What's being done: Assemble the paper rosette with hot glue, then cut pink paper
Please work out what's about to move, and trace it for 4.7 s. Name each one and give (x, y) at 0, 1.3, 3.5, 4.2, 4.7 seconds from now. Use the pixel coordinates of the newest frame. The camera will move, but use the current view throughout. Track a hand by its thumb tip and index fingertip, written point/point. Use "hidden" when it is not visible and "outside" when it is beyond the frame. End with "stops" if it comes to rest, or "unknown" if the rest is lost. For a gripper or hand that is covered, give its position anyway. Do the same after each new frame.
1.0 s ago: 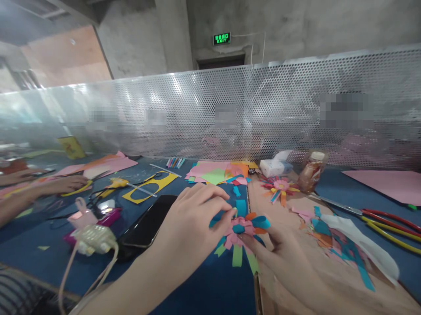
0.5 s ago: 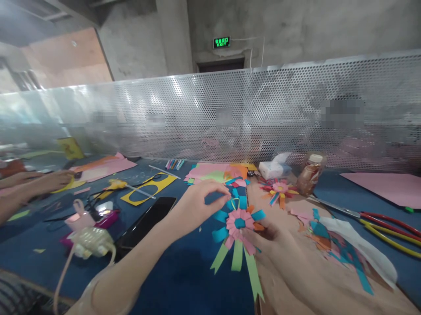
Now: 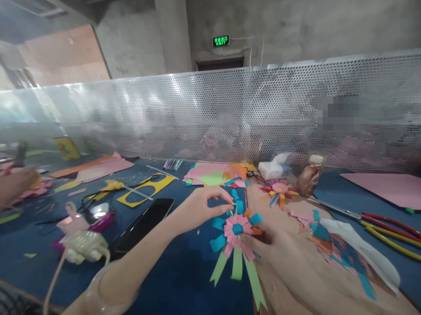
pink and blue paper rosette with green tails: (237, 229) (234, 234) (239, 240) stops
small folded green paper loop: (234, 208) (232, 214) (234, 222) (234, 222) hidden
yellow hot glue gun: (114, 186) (114, 186) (156, 100) (212, 151) (254, 189)
left hand: (231, 208)/(234, 205) (229, 210)/(227, 212) (165, 111)/(171, 122) unknown
right hand: (241, 231)/(244, 238) (236, 235)/(243, 246) (239, 189)/(236, 184) unknown

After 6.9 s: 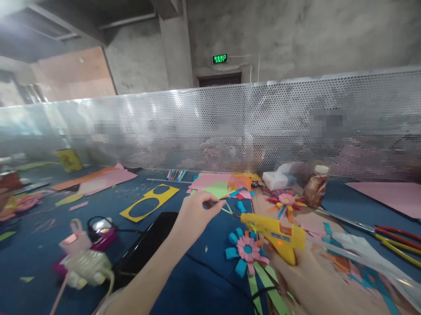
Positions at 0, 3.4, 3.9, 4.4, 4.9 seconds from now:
pink and blue paper rosette with green tails: (248, 249) (248, 249) (248, 249) (248, 260) (264, 256)
small folded green paper loop: (227, 207) (138, 177) (232, 209) (236, 224) (240, 226)
yellow hot glue gun: (280, 233) (135, 193) stops
left hand: (223, 201)/(221, 207) (124, 175)/(126, 177) (228, 202)/(226, 210) (232, 217)/(229, 224) (233, 219)/(233, 226)
right hand: (265, 245)/(268, 259) (136, 183)/(139, 183) (254, 240)/(254, 232) (254, 252)/(251, 240) (267, 260)/(263, 254)

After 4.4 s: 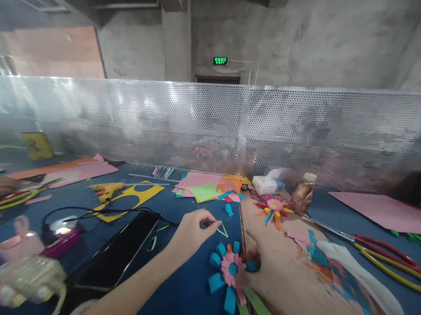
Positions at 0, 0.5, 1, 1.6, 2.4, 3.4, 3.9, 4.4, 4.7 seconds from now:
pink and blue paper rosette with green tails: (233, 270) (251, 266) (254, 284) (261, 288) (264, 290) (262, 290) stops
small folded green paper loop: (222, 229) (227, 232) (241, 264) (251, 299) (247, 289) (250, 290) (250, 292) (250, 290) (248, 282)
left hand: (220, 221)/(215, 229) (220, 223)/(219, 231) (232, 273)/(239, 268) (238, 308)/(250, 299) (229, 294)/(243, 293) (237, 298)/(245, 299) (238, 295)/(246, 301) (238, 292)/(244, 295) (237, 283)/(244, 284)
right hand: (240, 261)/(237, 247) (253, 271)/(248, 263) (257, 280)/(252, 282) (263, 278)/(257, 289) (262, 284)/(256, 288) (269, 282)/(257, 288) (265, 282)/(258, 286) (266, 285)/(261, 288) (262, 281)/(258, 290)

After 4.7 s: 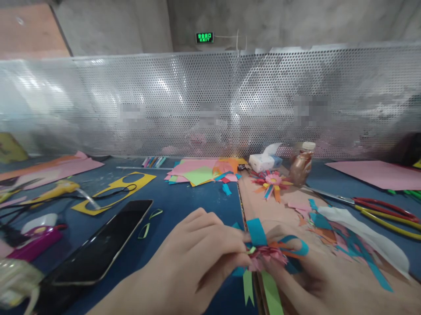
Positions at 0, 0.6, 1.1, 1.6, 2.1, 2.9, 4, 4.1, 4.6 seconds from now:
pink and blue paper rosette with green tails: (267, 256) (259, 256) (259, 250) (256, 248) (257, 247) (257, 252) (254, 255) (253, 252) (252, 241)
small folded green paper loop: (252, 251) (245, 235) (245, 225) (243, 224) (243, 224) (238, 225) (236, 230) (233, 226) (237, 217)
left hand: (239, 254)/(248, 255) (237, 237)/(241, 235) (234, 226)/(236, 221) (228, 223)/(231, 206) (229, 223)/(232, 227) (248, 239)/(235, 206) (248, 240)/(230, 201) (246, 234)/(227, 198) (229, 213)/(229, 211)
right hand: (268, 249)/(264, 258) (264, 246)/(253, 249) (266, 238)/(264, 253) (259, 240)/(260, 255) (261, 239)/(261, 255) (262, 242)/(255, 249) (262, 246)/(260, 249) (264, 244)/(258, 252) (258, 234)/(264, 254)

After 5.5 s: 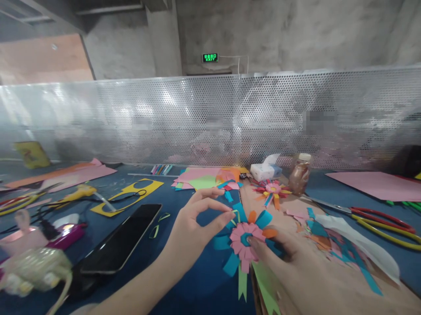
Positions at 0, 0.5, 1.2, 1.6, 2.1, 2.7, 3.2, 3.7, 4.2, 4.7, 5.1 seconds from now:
pink and blue paper rosette with green tails: (246, 239) (257, 226) (251, 241) (252, 241) (261, 253) (265, 246) (259, 245) (257, 233) (268, 211) (265, 216) (252, 245)
small folded green paper loop: (234, 217) (250, 202) (239, 221) (240, 220) (234, 275) (240, 259) hidden hidden hidden (260, 195) (238, 223)
left hand: (231, 213)/(229, 215) (211, 192)/(215, 190) (222, 205)/(223, 209) (216, 196)/(216, 202) (215, 198)/(216, 205) (234, 216)/(229, 230) (248, 241)/(243, 246) (234, 215)/(233, 240) (229, 210)/(229, 227) (202, 188)/(217, 182) (231, 216)/(230, 215)
right hand: (250, 235)/(250, 246) (260, 220)/(257, 229) (258, 234)/(257, 247) (258, 236)/(259, 249) (290, 268)/(265, 249) (288, 255)/(270, 247) (285, 258)/(261, 248) (272, 244)/(256, 232) (270, 213)/(267, 211) (265, 215)/(273, 219) (257, 242)/(253, 233)

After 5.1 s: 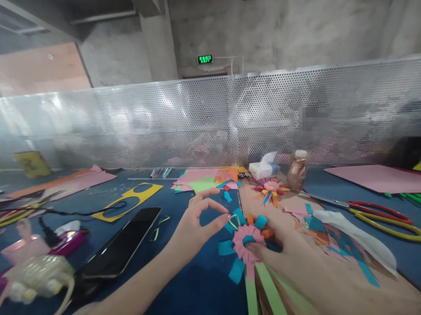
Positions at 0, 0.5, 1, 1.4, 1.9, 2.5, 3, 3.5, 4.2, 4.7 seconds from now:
pink and blue paper rosette with green tails: (249, 242) (248, 241) (249, 239) (249, 238) (247, 242) (245, 246) (244, 247) (240, 235) (240, 231) (240, 228)
small folded green paper loop: (234, 221) (233, 222) (233, 222) (233, 222) (234, 225) (228, 228) (228, 228) (225, 218) (227, 212) (227, 210)
left hand: (227, 215)/(226, 215) (228, 219)/(226, 222) (226, 219)/(224, 223) (227, 219)/(224, 225) (233, 225)/(227, 207) (238, 237)/(232, 206) (239, 238)/(230, 203) (237, 224)/(224, 201) (234, 228)/(223, 203) (238, 228)/(231, 209)
right hand: (253, 239)/(250, 231) (253, 240)/(245, 227) (254, 236)/(246, 226) (253, 236)/(249, 229) (253, 239)/(244, 228) (254, 245)/(243, 231) (251, 246)/(244, 234) (250, 231)/(246, 237) (247, 230)/(241, 239) (245, 233)/(241, 231)

